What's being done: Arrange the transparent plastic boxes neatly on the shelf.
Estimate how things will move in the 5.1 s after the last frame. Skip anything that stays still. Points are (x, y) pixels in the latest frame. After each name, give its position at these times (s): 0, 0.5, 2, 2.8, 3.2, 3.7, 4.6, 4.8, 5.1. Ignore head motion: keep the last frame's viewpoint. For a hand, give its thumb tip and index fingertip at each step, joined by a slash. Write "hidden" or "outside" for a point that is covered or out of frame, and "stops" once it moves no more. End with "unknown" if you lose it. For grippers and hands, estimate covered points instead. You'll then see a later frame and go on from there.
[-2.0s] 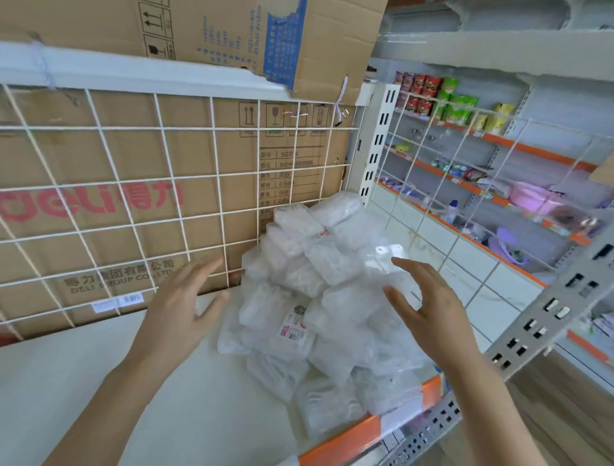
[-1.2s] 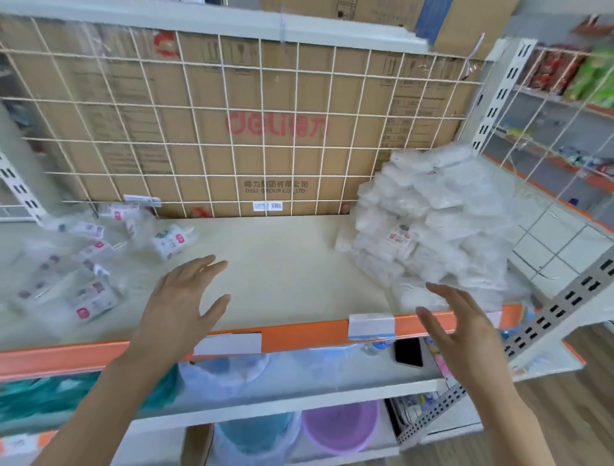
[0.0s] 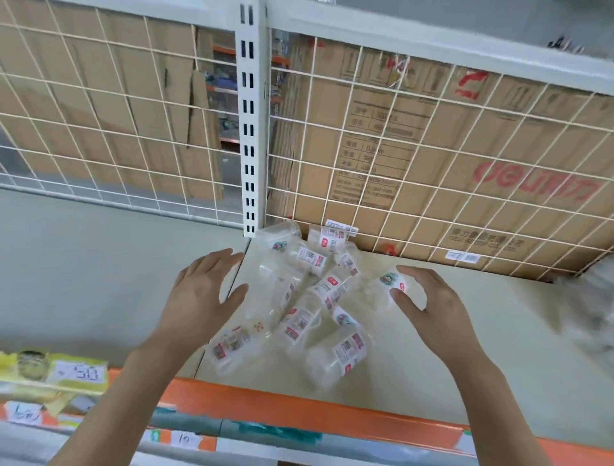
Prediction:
clear plastic cotton swab box: (278, 238) (283, 237) (295, 243) (290, 231) (285, 231) (289, 231) (286, 232) (283, 231) (279, 228)
clear plastic cotton swab box: (328, 238) (327, 237) (343, 265) (319, 232) (317, 235) (313, 233) (309, 231) (306, 230) (301, 229)
left hand: (245, 284)/(239, 258) (287, 245)/(284, 227) (301, 247)/(303, 248) (293, 241)/(290, 200) (291, 242)/(291, 211) (284, 230)/(294, 213) (284, 223)/(294, 218) (278, 226)/(291, 216) (273, 226)/(286, 215)
right hand: (394, 293)/(396, 271) (341, 249)/(339, 228) (334, 270)/(342, 245) (309, 241)/(322, 213) (305, 245)/(320, 215) (303, 228)/(322, 212) (310, 223)/(320, 210) (306, 221)/(317, 209) (304, 222)/(313, 206)

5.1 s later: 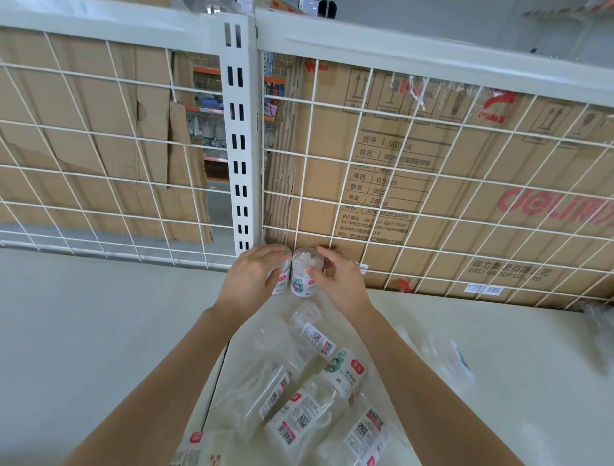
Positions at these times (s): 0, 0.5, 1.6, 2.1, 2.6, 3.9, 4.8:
clear plastic cotton swab box: (276, 341) (276, 341) (276, 341) (276, 341) (276, 341) (287, 307) (300, 301)
clear plastic cotton swab box: (315, 332) (315, 332) (315, 332) (315, 332) (315, 332) (354, 310) (349, 313)
left hand: (273, 270)/(286, 256) (266, 270)/(284, 257) (269, 261)/(291, 250) (269, 262)/(290, 251) (265, 268)/(281, 255) (300, 321)/(306, 283) (307, 316)/(302, 276)
right hand: (308, 265)/(317, 244) (307, 265)/(317, 245) (316, 268)/(309, 256) (316, 269)/(306, 256) (321, 275)/(317, 264) (345, 331)/(358, 273) (346, 318)/(337, 280)

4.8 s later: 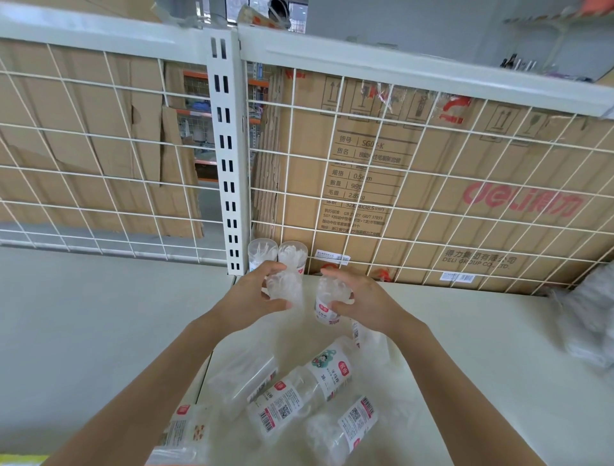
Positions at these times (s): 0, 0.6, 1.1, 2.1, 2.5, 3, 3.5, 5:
clear plastic cotton swab box: (285, 288) (297, 286) (287, 279) (303, 298) (304, 293) (323, 280) (321, 273) (319, 270)
clear plastic cotton swab box: (331, 300) (334, 298) (329, 296) (336, 291) (337, 290) (351, 281) (350, 274) (347, 271)
left hand: (292, 302)/(287, 266) (288, 301)/(295, 261) (302, 289)/(297, 256) (299, 293)/(328, 278) (315, 288)/(324, 265) (334, 272)/(343, 252) (324, 269)/(341, 252) (320, 266)/(336, 249)
right hand: (329, 303)/(320, 269) (322, 281)/(313, 260) (307, 288)/(307, 260) (332, 285)/(327, 259) (335, 284)/(331, 258) (353, 275)/(350, 252) (351, 268)/(349, 245) (348, 265)/(347, 245)

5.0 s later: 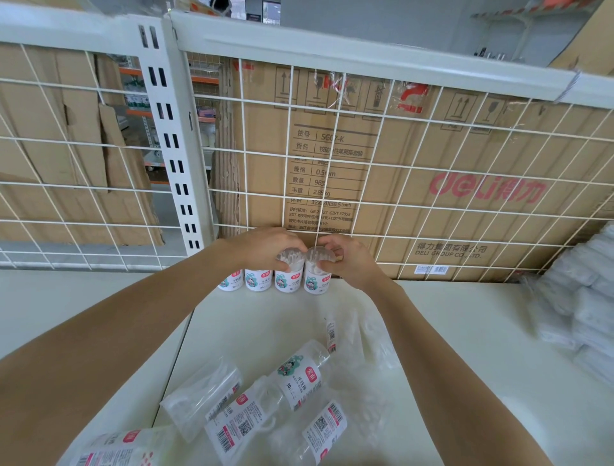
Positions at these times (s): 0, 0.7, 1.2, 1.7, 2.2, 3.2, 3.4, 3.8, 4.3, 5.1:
clear plastic cotton swab box: (203, 396) (203, 396) (199, 404) (204, 370) (220, 299) (191, 294) (195, 306) (207, 305) (212, 309) (214, 307)
clear plastic cotton swab box: (342, 335) (342, 335) (346, 338) (355, 319) (286, 306) (236, 330) (238, 323) (256, 314) (253, 308) (252, 305)
left hand: (290, 267)/(307, 249) (272, 280)/(279, 258) (247, 379)/(239, 351) (233, 340)/(228, 315) (224, 310)/(227, 276) (168, 319)/(185, 274) (163, 318)/(186, 285) (219, 323)/(215, 273) (219, 318)/(208, 273) (217, 304)/(228, 278)
right hand: (319, 265)/(318, 244) (339, 280)/(335, 263) (326, 325)/(337, 299) (349, 308)/(356, 285) (279, 311)/(279, 270) (208, 289)/(204, 280) (204, 305)/(213, 268) (248, 292)/(245, 262) (247, 312)/(234, 271) (245, 300)/(246, 265)

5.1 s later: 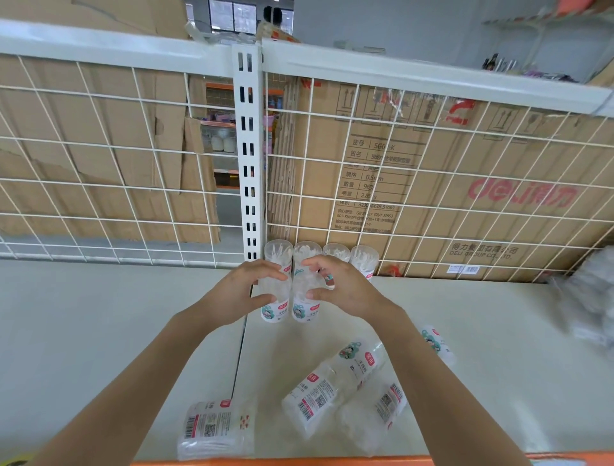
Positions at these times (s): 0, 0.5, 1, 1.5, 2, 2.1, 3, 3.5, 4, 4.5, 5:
clear plastic cotton swab box: (274, 298) (276, 289) (277, 285) stops
clear plastic cotton swab box: (307, 297) (308, 289) (307, 286) (307, 284) (306, 279) stops
clear plastic cotton swab box: (217, 429) (217, 429) (217, 429) (217, 429) (217, 429) (217, 429) (230, 389) (267, 346) (308, 315) (317, 312) (339, 316)
clear plastic cotton swab box: (359, 357) (359, 357) (359, 357) (359, 357) (359, 357) (359, 357) (357, 360) (354, 360) (362, 331) (380, 306) (387, 319)
left hand: (277, 295)/(294, 271) (278, 287)/(296, 270) (278, 283)/(288, 266) (277, 281)/(294, 261) (265, 291)/(273, 268) (260, 305)/(272, 287) (236, 403)/(255, 360) (281, 360)/(275, 317) (326, 338)/(312, 289) (337, 334)/(316, 291) (358, 343)/(341, 283)
right hand: (304, 292)/(301, 261) (307, 284)/(301, 257) (306, 280)/(303, 254) (307, 278)/(304, 254) (340, 276)/(342, 264) (345, 293)/(348, 282) (334, 357)/(352, 319) (332, 359)/(344, 331) (358, 352)/(364, 308) (375, 317)/(387, 294) (400, 323)/(366, 286)

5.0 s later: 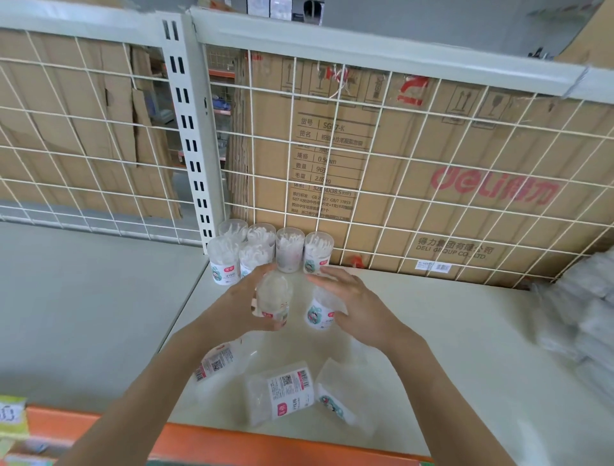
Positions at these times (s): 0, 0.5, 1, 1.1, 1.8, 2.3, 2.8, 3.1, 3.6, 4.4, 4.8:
clear plastic cotton swab box: (273, 298) (277, 305) (286, 289) (285, 287) (287, 275) stops
clear plastic cotton swab box: (324, 306) (317, 305) (315, 288) (315, 287) (316, 276) stops
clear plastic cotton swab box: (219, 361) (219, 361) (219, 361) (219, 361) (219, 361) (219, 361) (219, 361) (219, 361) (219, 361) (224, 359) (208, 353)
left hand: (287, 326)/(281, 265) (268, 309)/(287, 280) (278, 311)/(289, 275) (278, 309)/(291, 272) (273, 297)/(295, 266) (276, 287)/(298, 262) (277, 285)/(297, 259) (276, 284)/(296, 260) (271, 285)/(290, 251) (246, 381)/(241, 335) (231, 354)/(224, 323)
right hand: (339, 312)/(306, 271) (319, 322)/(310, 259) (309, 285)/(315, 255) (308, 287)/(315, 255) (320, 269)/(323, 244) (320, 269)/(323, 244) (320, 270)/(321, 244) (321, 271)/(322, 246) (319, 266)/(321, 245) (351, 342)/(354, 310) (359, 351)/(359, 316)

